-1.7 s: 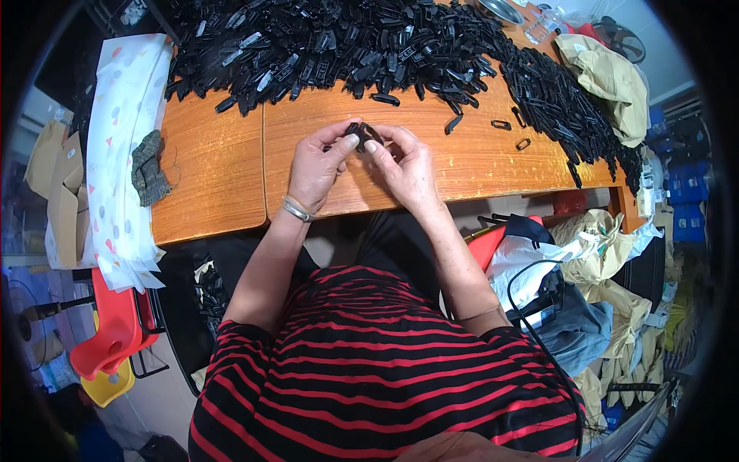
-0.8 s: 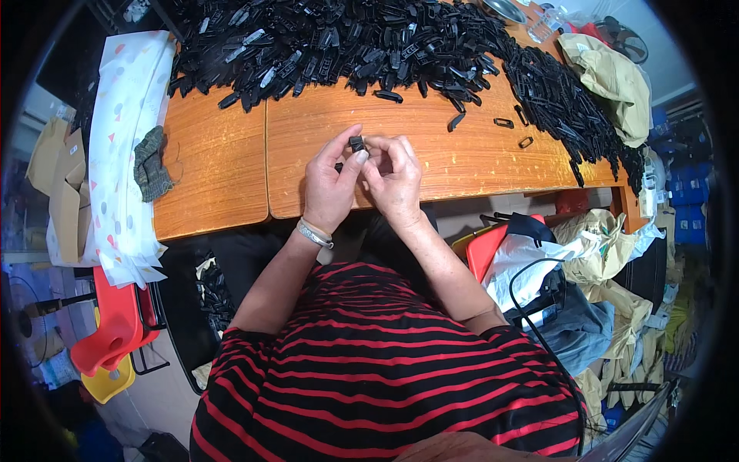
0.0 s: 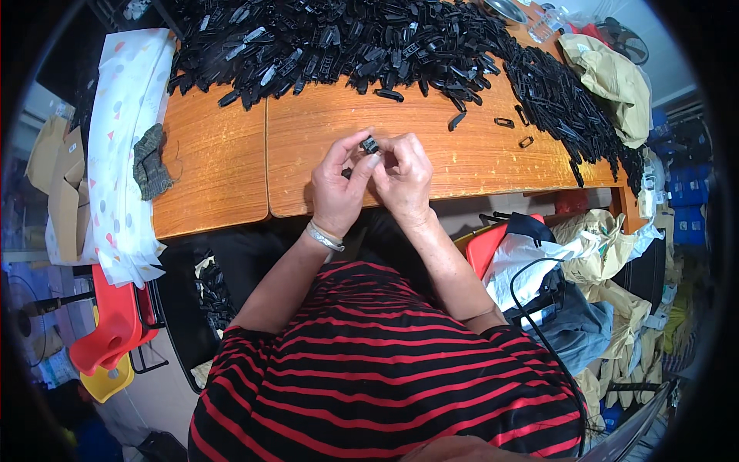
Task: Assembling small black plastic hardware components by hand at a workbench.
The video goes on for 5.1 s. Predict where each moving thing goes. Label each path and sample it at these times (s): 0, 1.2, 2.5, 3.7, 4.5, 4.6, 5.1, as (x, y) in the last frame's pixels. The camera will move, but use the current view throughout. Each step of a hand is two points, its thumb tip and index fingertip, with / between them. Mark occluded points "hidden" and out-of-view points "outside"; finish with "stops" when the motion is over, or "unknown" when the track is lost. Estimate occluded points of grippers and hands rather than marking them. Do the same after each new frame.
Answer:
black plastic clip body: (368, 146) (338, 169) hidden hidden hidden hidden hidden
black plastic loop frame: (456, 120) (456, 120) (392, 132) (386, 136) (370, 117) (373, 117) (367, 125)
black plastic clip body: hidden hidden hidden (341, 115) (356, 127) (357, 125) (347, 117)
left hand: (370, 155)/(367, 133) (341, 171)/(344, 164) (357, 99)/(370, 81) (333, 120)/(330, 116) (355, 117)/(365, 114) (356, 119)/(366, 115) (351, 124)/(352, 111)
right hand: (371, 155)/(381, 146) (327, 192)/(326, 156) (386, 136)/(390, 130) (389, 143)/(399, 134) (369, 127)/(372, 116) (371, 126)/(374, 115) (367, 135)/(372, 128)

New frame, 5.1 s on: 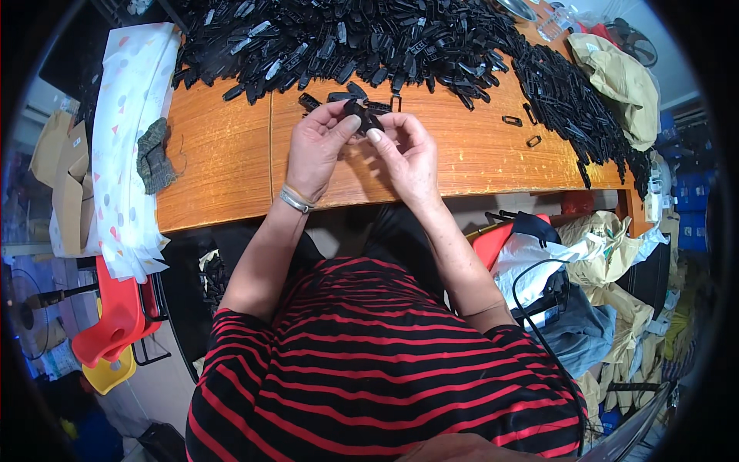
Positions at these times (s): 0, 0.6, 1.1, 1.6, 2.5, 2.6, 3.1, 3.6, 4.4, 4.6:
black plastic clip body: (352, 112) (358, 124) (351, 158) hidden hidden hidden hidden hidden hidden hidden
black plastic loop frame: (396, 103) (396, 103) (396, 103) (397, 105) (386, 120) (386, 120) (383, 128) hidden hidden hidden
black plastic clip body: hidden hidden (329, 129) (343, 124) (368, 117) (368, 116) (372, 121) (364, 152) hidden hidden
black plastic clip body: (367, 119) (367, 119) (367, 119) (367, 119) (367, 119) (367, 119) (367, 119) (367, 119) (367, 119) (351, 140)
black plastic loop frame: (466, 102) (466, 102) (466, 102) (466, 102) (466, 102) (466, 102) (466, 102) (466, 102) (458, 102) (411, 124)
left hand: (356, 119)/(357, 106) (363, 132)/(366, 116) (348, 133)/(361, 147) (371, 121)/(356, 112) (371, 124)/(369, 112) (369, 123)/(368, 112) (374, 132)/(375, 116) (360, 131)/(369, 144) (272, 172)/(273, 160) (338, 147)/(342, 131)
right hand: (373, 130)/(378, 124) (365, 146)/(374, 130) (342, 168)/(354, 140) (402, 107)/(393, 97) (384, 131)/(386, 119) (382, 131)/(385, 121) (378, 141)/(384, 124) (346, 163)/(362, 132) (449, 105)/(460, 101) (412, 131)/(425, 126)

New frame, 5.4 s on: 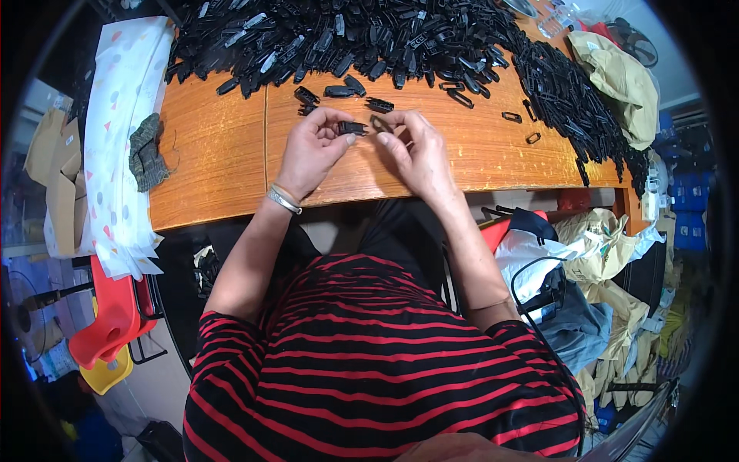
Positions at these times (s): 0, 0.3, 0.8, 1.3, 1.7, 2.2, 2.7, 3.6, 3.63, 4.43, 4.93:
black plastic clip body: (351, 128) (361, 125) (359, 131) (366, 142) (355, 148) hidden hidden hidden hidden hidden hidden
black plastic clip body: (379, 104) (379, 104) (379, 104) (379, 104) (379, 104) (384, 108) (380, 117) (381, 113) (380, 114) (366, 145) hidden
black plastic loop frame: (461, 98) (461, 98) (461, 98) (461, 98) (461, 98) (458, 99) (413, 119) (397, 121) (397, 122) hidden hidden
left hand: (352, 137)/(352, 124) (361, 135)/(363, 115) (367, 142)/(367, 110) (367, 146)/(370, 128) (353, 136)/(360, 133) (382, 112)/(382, 97) (383, 121)/(380, 112) (380, 123)/(381, 106) (380, 124)/(381, 106) (362, 125)/(371, 140) (194, 251)/(193, 253)
right hand: (383, 133)/(388, 120) (373, 138)/(375, 118) (370, 148)/(373, 130) (357, 156)/(370, 131) (353, 161)/(363, 140) (455, 102)/(464, 98) (409, 123)/(415, 111) (387, 127)/(395, 116) (386, 127)/(395, 116) (342, 159)/(356, 139) (511, 117)/(511, 106)

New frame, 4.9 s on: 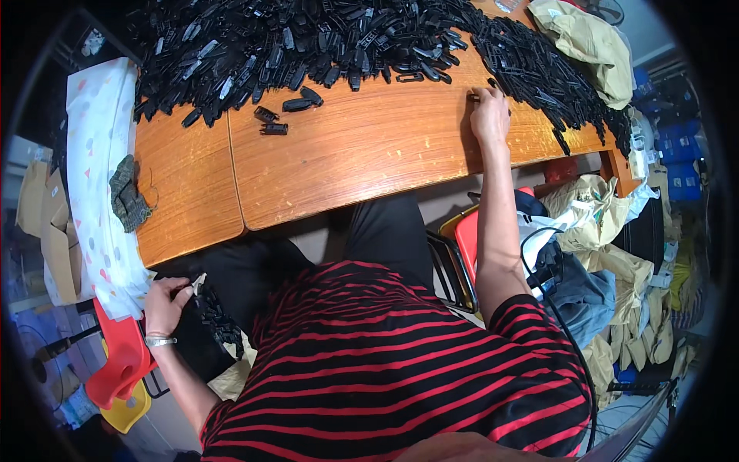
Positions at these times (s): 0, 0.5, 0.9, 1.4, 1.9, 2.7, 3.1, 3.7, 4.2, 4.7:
black plastic loop frame: (475, 97) (357, 131) (315, 141) (318, 132) (317, 132) (317, 148) hidden hidden hidden hidden
black plastic clip body: (274, 128) (276, 129) (292, 140) (316, 144) (315, 142) (312, 139) (322, 155) hidden hidden hidden
black plastic loop frame: (501, 116) (501, 116) (501, 116) (501, 116) (501, 116) (501, 116) (501, 116) (502, 108) (344, 126) (322, 136)
black plastic clip body: (266, 114) (266, 114) (266, 114) (266, 114) (266, 114) (266, 114) (266, 114) (276, 107) (293, 117) (305, 141)
left hand: (186, 281)/(186, 284) (268, 140)/(267, 123) (296, 145)/(285, 139) (316, 147)/(318, 138) (314, 145)/(323, 136) (311, 146)/(313, 129) (312, 138)/(332, 153) (286, 106)/(266, 97) (302, 124)/(298, 122) (322, 143)/(323, 133)
right hand: (476, 98)/(475, 87) (369, 133)/(372, 121) (325, 149)/(330, 139) (326, 138)/(332, 130) (323, 141)/(333, 126) (321, 155)/(327, 142) (313, 174)/(321, 138) (489, 104)/(504, 107) (355, 121)/(355, 118) (337, 139)/(333, 124)

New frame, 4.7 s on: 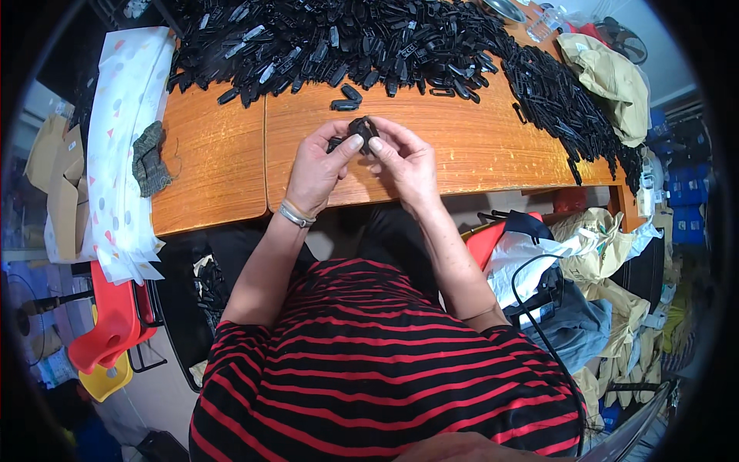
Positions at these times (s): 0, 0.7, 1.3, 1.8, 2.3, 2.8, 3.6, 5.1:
black plastic clip body: (356, 129) (356, 132) (295, 197) hidden hidden hidden hidden hidden
black plastic clip body: (344, 105) (344, 105) (344, 105) (344, 105) (353, 106) (345, 119) (340, 121) (352, 138)
black plastic loop frame: (442, 91) (442, 91) (442, 91) (442, 91) (418, 116) (401, 129) (401, 129) (362, 141)
black plastic loop frame: (520, 112) (520, 112) (520, 112) (520, 112) (520, 112) (518, 110) (393, 123) hidden
black plastic clip body: hidden hidden hidden hidden (414, 103) (378, 115) stops
bunch of black plastic clip parts: hidden hidden hidden hidden (453, 96) (405, 112) stops
left hand: (358, 139)/(360, 130) (357, 141)/(361, 129) (289, 166)/(302, 188) (271, 181)/(271, 169) (344, 117)/(351, 101) (336, 124)/(340, 114) (340, 129)/(340, 108) (357, 144)/(356, 132)
right hand: (372, 138)/(370, 123) (367, 153)/(369, 133) (311, 208)/(314, 176) (484, 99)/(486, 89) (445, 109)/(436, 90) (515, 114)/(520, 110) (398, 131)/(402, 124) (364, 150)/(363, 141)

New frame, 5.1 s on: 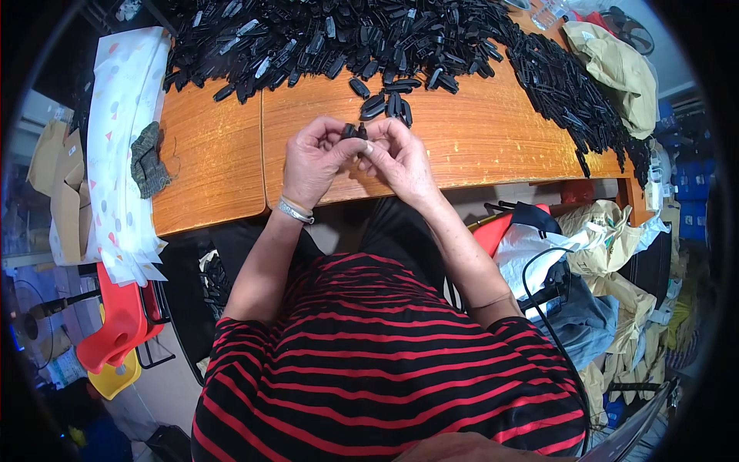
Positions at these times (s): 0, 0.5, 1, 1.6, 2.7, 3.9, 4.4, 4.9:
black plastic clip body: (349, 133) (344, 127) (352, 135) (352, 153) hidden hidden hidden hidden
black plastic clip body: (372, 109) (372, 109) (372, 109) (372, 109) (358, 109) (372, 121) (362, 151) (335, 128)
left hand: (356, 137)/(355, 125) (343, 134)/(346, 119) (355, 143)/(357, 120) (351, 130)/(366, 147) (356, 117)/(347, 110) (370, 133)/(371, 118) (358, 128)/(368, 143) (342, 91)/(341, 105)
right hand: (364, 143)/(363, 134) (360, 142)/(364, 132) (357, 153)/(364, 140) (338, 167)/(351, 134) (395, 135)/(400, 123) (379, 136)/(387, 121) (343, 161)/(359, 129) (401, 112)/(407, 102)

